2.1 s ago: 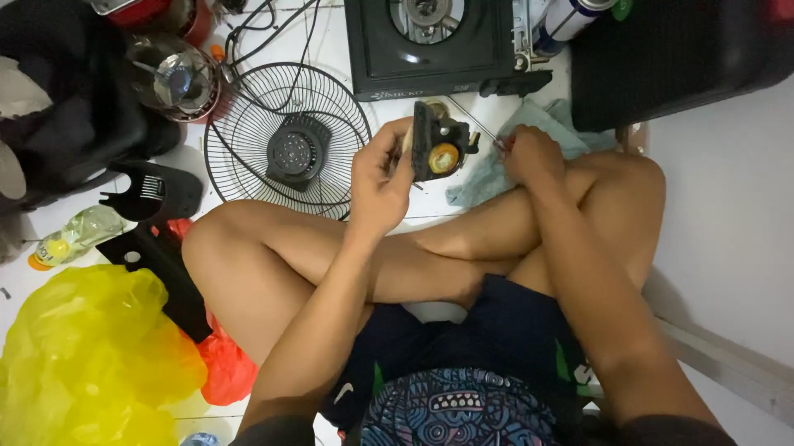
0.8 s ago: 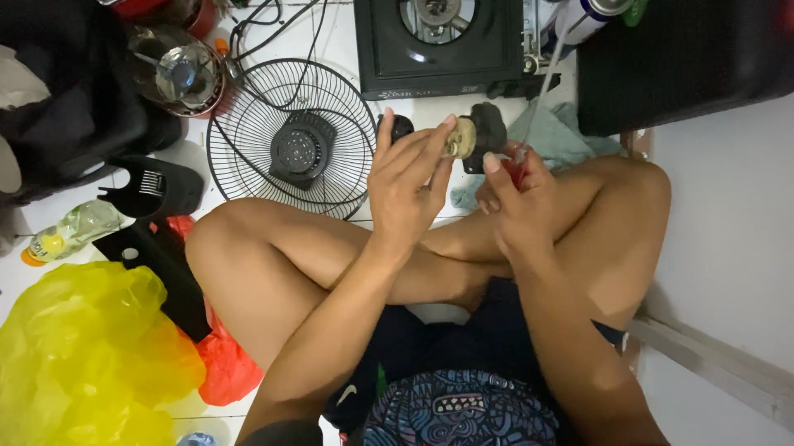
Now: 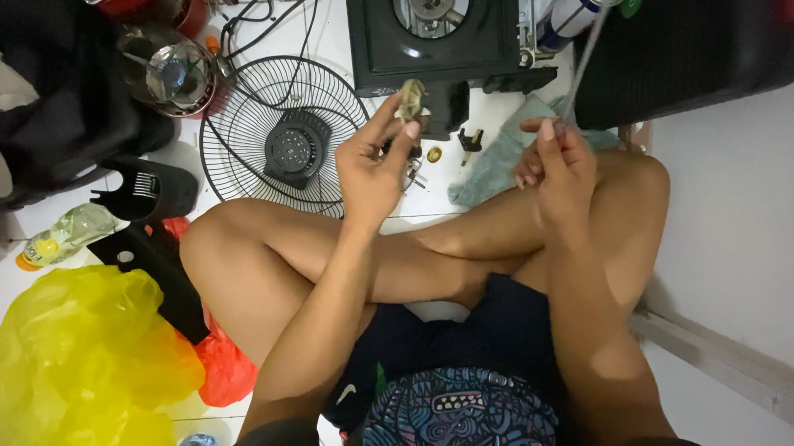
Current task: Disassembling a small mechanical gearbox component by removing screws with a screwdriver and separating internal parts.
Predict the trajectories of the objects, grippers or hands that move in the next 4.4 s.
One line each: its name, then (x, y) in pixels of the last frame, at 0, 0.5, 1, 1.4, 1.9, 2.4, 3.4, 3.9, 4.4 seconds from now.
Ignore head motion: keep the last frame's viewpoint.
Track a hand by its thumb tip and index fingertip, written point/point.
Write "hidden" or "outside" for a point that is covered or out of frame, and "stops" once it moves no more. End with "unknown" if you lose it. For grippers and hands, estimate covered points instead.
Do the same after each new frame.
black plastic gearbox assembly: (434, 109) (431, 121) (416, 134) (419, 135) (406, 125) (410, 126) (431, 141) stops
red-handled screwdriver: (571, 99) (552, 138) (544, 135) (553, 137) (546, 135) (536, 144) (538, 192) (513, 189) (512, 192)
left hand: (414, 130)/(400, 94) (408, 152)/(403, 99) (406, 138)/(405, 98) (410, 144)/(404, 89) (408, 154)/(388, 76) (424, 153)/(411, 93) (444, 162)/(443, 105) (436, 164)/(442, 110) (435, 164)/(442, 112)
right hand: (547, 121)/(524, 125) (565, 150)/(572, 140) (558, 142)/(553, 138) (559, 157)/(563, 147) (552, 148)/(555, 145) (546, 154)/(549, 147) (568, 226)/(563, 197) (534, 214)/(537, 191) (531, 215)/(537, 193)

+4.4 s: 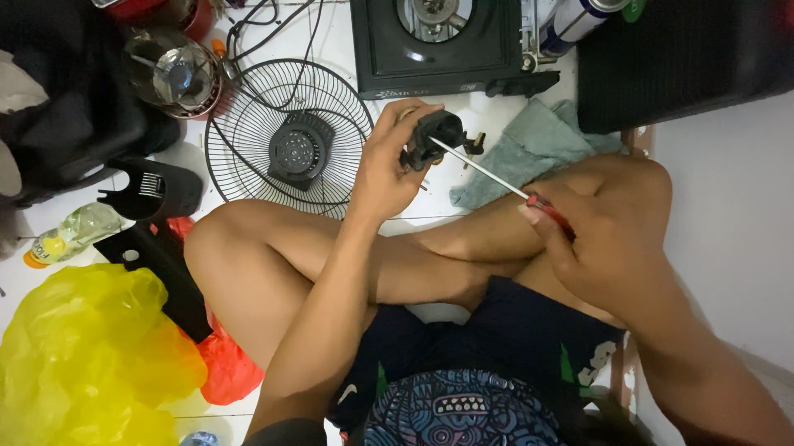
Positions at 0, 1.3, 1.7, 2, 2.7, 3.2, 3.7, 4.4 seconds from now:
black plastic gearbox assembly: (433, 138) (424, 146) (421, 149) (428, 158) (430, 152) (429, 144) (418, 104) (422, 132)
red-handled screwdriver: (509, 187) (488, 159) (484, 165) (485, 164) (485, 155) (486, 155) (524, 138) (514, 162)
left hand: (433, 161)/(440, 110) (441, 165)/(439, 119) (434, 169)/(434, 127) (442, 178)/(443, 137) (448, 170)/(439, 129) (447, 161)/(439, 118) (394, 137)/(389, 71) (408, 123)/(415, 97)
right hand: (527, 209)/(534, 188) (493, 142)/(496, 191) (495, 187)/(535, 189) (496, 186)/(543, 176) (503, 155)/(553, 167) (501, 161)/(547, 164) (552, 145)/(558, 155) (541, 167)/(556, 175)

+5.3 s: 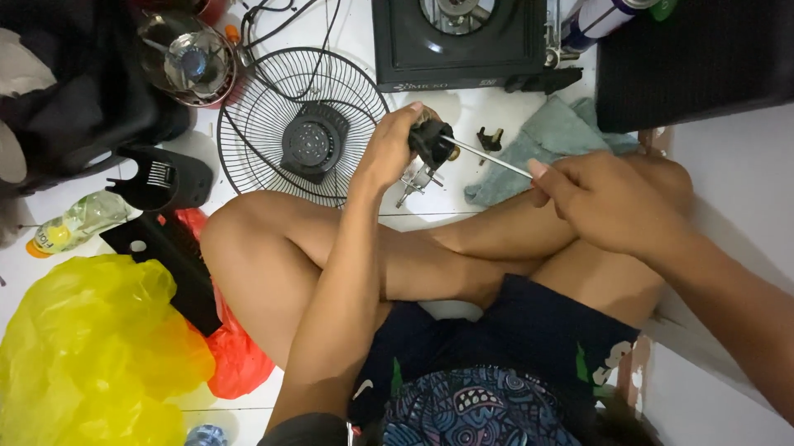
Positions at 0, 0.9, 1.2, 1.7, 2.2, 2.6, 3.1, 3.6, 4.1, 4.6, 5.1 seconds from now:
black plastic gearbox assembly: (431, 140) (434, 136) (434, 142) (433, 123) (434, 128) (433, 126) (437, 131) (425, 115) (435, 129) (430, 122) (426, 119)
red-handled screwdriver: (519, 171) (510, 174) (510, 178) (513, 146) (512, 150) (510, 146) (516, 155) (513, 152) (504, 157) (509, 140) (514, 145)
left hand: (413, 107)/(436, 132) (415, 102)/(432, 125) (419, 108)/(437, 136) (411, 93)/(429, 116) (409, 100)/(431, 117) (405, 98)/(432, 112) (411, 100)/(438, 120) (390, 89)/(423, 96) (415, 101)/(441, 116) (404, 95)/(429, 110) (397, 94)/(426, 103)
right hand: (536, 168)/(545, 209) (527, 183)/(552, 202) (513, 184)/(543, 190) (521, 158)/(562, 156) (531, 148)/(560, 174) (529, 158)/(553, 160) (521, 164)/(569, 165) (533, 146)/(535, 204) (515, 167)/(532, 156) (530, 146)/(557, 149) (533, 121)/(528, 182)

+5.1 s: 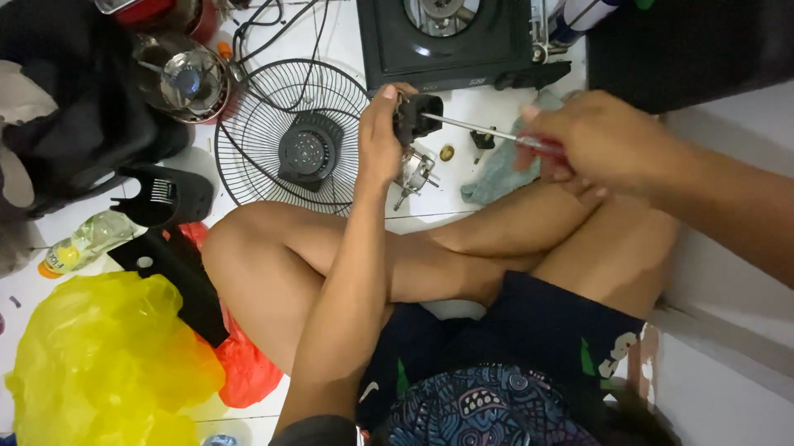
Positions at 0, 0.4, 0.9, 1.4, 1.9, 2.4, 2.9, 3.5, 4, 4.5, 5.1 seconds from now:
black plastic gearbox assembly: (418, 116) (431, 139) (428, 142) (427, 128) (423, 127) (416, 123) (413, 118) (405, 109) (411, 114) (398, 105) (403, 108)
red-handled screwdriver: (506, 136) (492, 159) (488, 148) (508, 147) (497, 144) (489, 142) (478, 133) (481, 124) (500, 112) (475, 119) (471, 120)
left hand: (387, 93)/(418, 100) (413, 114)/(424, 137) (413, 116)/(422, 135) (404, 101)/(429, 122) (400, 100)/(422, 118) (390, 94)/(419, 112) (385, 92)/(413, 110) (370, 90)/(404, 98) (378, 91)/(413, 102) (363, 84)/(396, 88) (368, 88)/(403, 96)
right hand: (523, 110)/(523, 172) (519, 165)/(512, 150) (524, 149)/(500, 143) (523, 159)/(553, 156) (514, 146)/(549, 155) (492, 172)/(518, 127) (507, 133)/(515, 143) (491, 128)/(536, 127) (525, 80)/(561, 121) (481, 125)/(503, 118) (490, 119)/(536, 139)

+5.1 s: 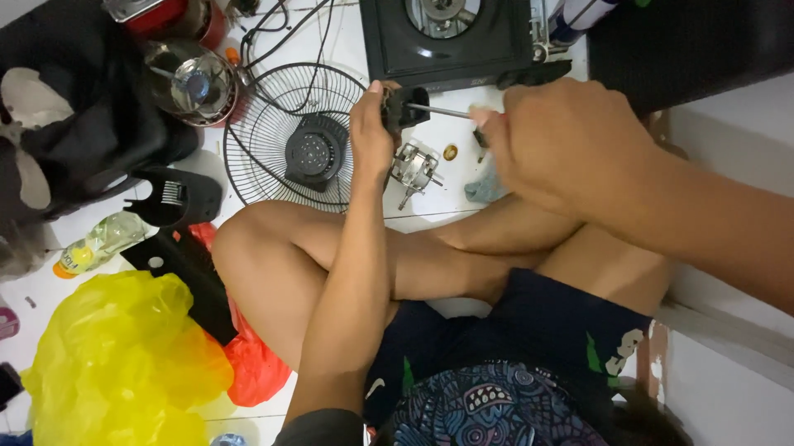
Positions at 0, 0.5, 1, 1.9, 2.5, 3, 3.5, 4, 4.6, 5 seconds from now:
red-handled screwdriver: (469, 115) (470, 122) (485, 115) (503, 121) (523, 119) (574, 96) (577, 133) (536, 139) (519, 131) (533, 122)
left hand: (370, 88)/(404, 97) (371, 89)/(405, 97) (382, 91)/(413, 100) (374, 91)/(404, 94) (379, 82)/(393, 106) (388, 83)/(410, 101) (373, 89)/(403, 96) (371, 88)/(403, 97) (376, 89)/(407, 99) (379, 84)/(407, 92)
right hand: (486, 113)/(533, 133) (492, 124)/(495, 118) (487, 107)/(528, 103) (514, 126)/(521, 102) (515, 150)/(519, 123) (524, 173)/(524, 157) (557, 168)/(562, 165) (539, 163)/(537, 161) (516, 163)/(515, 160) (465, 175)/(467, 174)

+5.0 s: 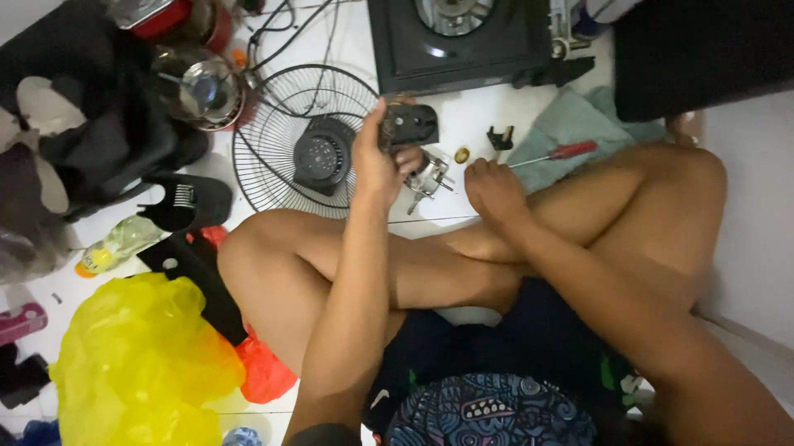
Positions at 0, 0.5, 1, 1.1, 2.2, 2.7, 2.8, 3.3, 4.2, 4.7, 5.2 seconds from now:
black plastic gearbox assembly: (408, 126) (416, 127) (424, 130) (423, 126) (489, 143) (495, 156) (489, 157) (484, 144) (471, 140) (460, 135) (471, 139)
left hand: (378, 94)/(409, 99) (383, 102)/(420, 106) (392, 103)/(419, 117) (390, 102)/(422, 111) (445, 120)/(478, 130) (450, 119)/(477, 125) (451, 120)/(476, 132) (457, 135)/(475, 151) (442, 130)/(466, 140) (429, 128)/(459, 142) (446, 131)/(462, 154)
right hand: (475, 176)/(477, 175) (474, 182)/(476, 181) (495, 176)/(492, 169) (492, 177)/(493, 170) (501, 166)/(503, 115) (491, 177)/(502, 126) (482, 173)/(496, 122) (475, 170)/(485, 114) (477, 205)/(477, 190) (462, 208)/(464, 207) (536, 164)/(532, 154)

